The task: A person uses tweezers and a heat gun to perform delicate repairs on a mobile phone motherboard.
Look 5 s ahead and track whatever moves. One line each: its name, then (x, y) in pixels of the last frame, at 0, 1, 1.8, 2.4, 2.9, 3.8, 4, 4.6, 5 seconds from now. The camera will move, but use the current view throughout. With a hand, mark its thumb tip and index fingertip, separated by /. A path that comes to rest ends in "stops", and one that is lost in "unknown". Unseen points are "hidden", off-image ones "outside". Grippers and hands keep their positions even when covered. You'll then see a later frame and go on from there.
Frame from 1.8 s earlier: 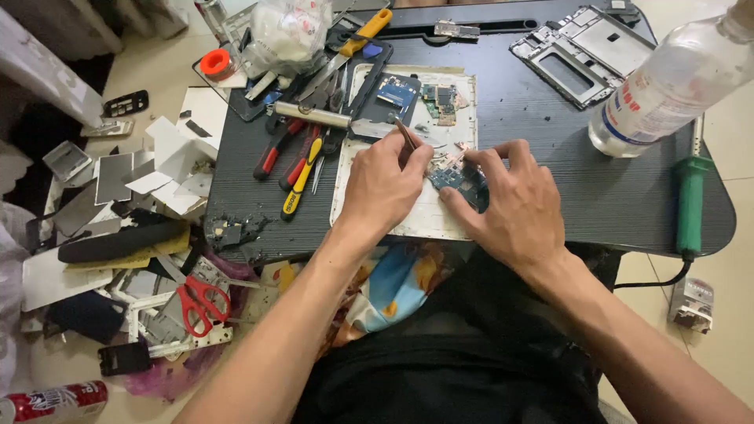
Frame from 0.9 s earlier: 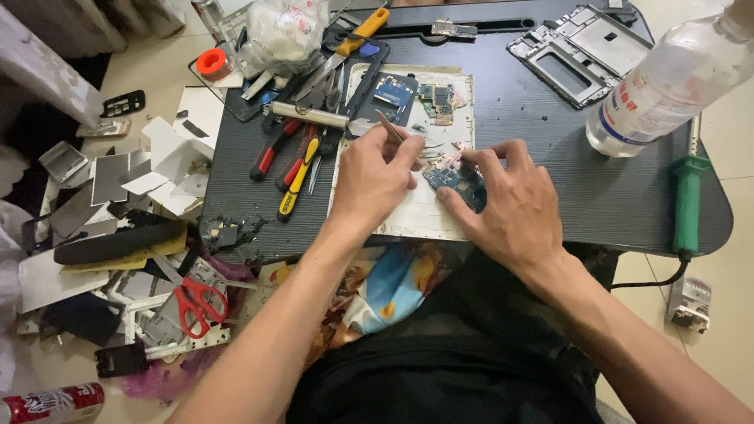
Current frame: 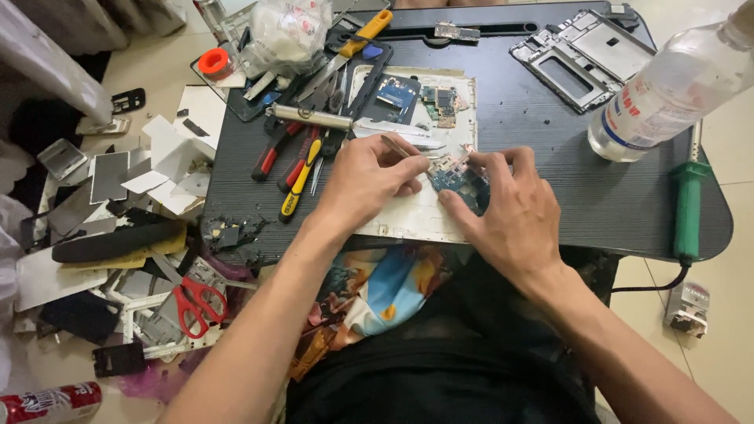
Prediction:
metal tweezers: (401, 151) (406, 160) (406, 159) (412, 161) (418, 167) (415, 161) (407, 155) stops
left hand: (427, 163)/(423, 159) (430, 166)/(425, 173) (431, 162)/(424, 168) (430, 162)/(425, 172) (435, 165)/(428, 175) (432, 161)/(427, 168) stops

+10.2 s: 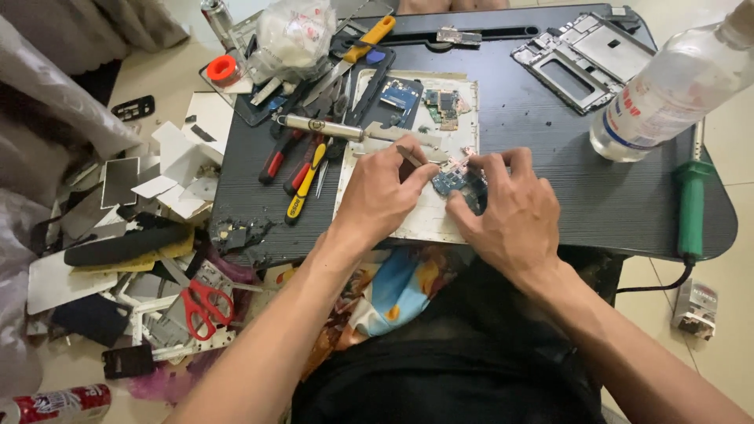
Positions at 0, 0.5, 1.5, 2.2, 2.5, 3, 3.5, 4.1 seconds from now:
metal tweezers: (413, 159) (416, 163) (407, 173) stops

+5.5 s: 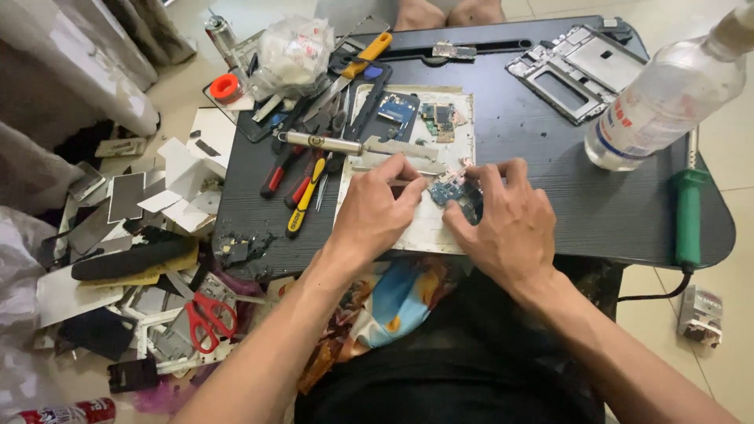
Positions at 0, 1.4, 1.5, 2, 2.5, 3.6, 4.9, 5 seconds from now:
metal tweezers: (404, 183) (397, 176) (396, 183) hidden hidden hidden (389, 141) (389, 141)
blue phone motherboard: (455, 191) (457, 188) (466, 182) (476, 181) (472, 185) stops
steel-handled knife: (362, 148) (362, 148) (362, 148) (355, 142) (362, 144) (360, 216) stops
left hand: (425, 180)/(424, 184) (423, 173)/(421, 176) (426, 181)/(421, 179) (427, 165)/(413, 142) (418, 159)/(403, 142) (432, 179)/(408, 195) (428, 192)/(406, 193) (427, 190)/(409, 190)
right hand: (454, 202)/(475, 174) (457, 200)/(480, 169) (461, 196)/(491, 158) (468, 191)/(495, 159) (464, 197)/(491, 163) stops

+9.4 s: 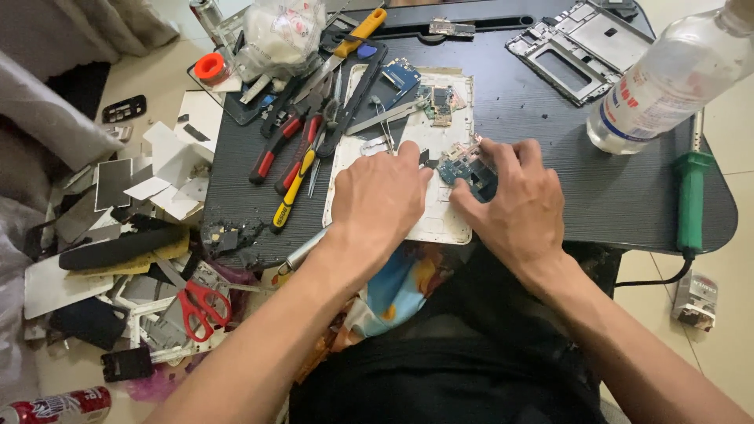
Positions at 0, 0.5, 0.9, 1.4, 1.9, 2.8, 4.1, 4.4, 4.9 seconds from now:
blue phone motherboard: (468, 167) (469, 169) (467, 167) (462, 188) (462, 188) (472, 179) (463, 172) stops
steel-handled knife: (358, 206) (354, 200) (355, 194) (381, 191) (373, 172) (343, 152) (364, 152) stops
left hand: (423, 169)/(404, 171) (422, 172)/(403, 170) (417, 167)/(396, 167) (447, 183)/(424, 188) (411, 149)/(379, 139) (417, 143)/(416, 140) (419, 143)/(420, 147) stops
right hand: (460, 179)/(487, 145) (461, 179)/(487, 146) (458, 179)/(487, 146) (460, 141)/(461, 156) (463, 148)/(455, 177) (447, 203)/(488, 160) (453, 187)/(472, 155) stops

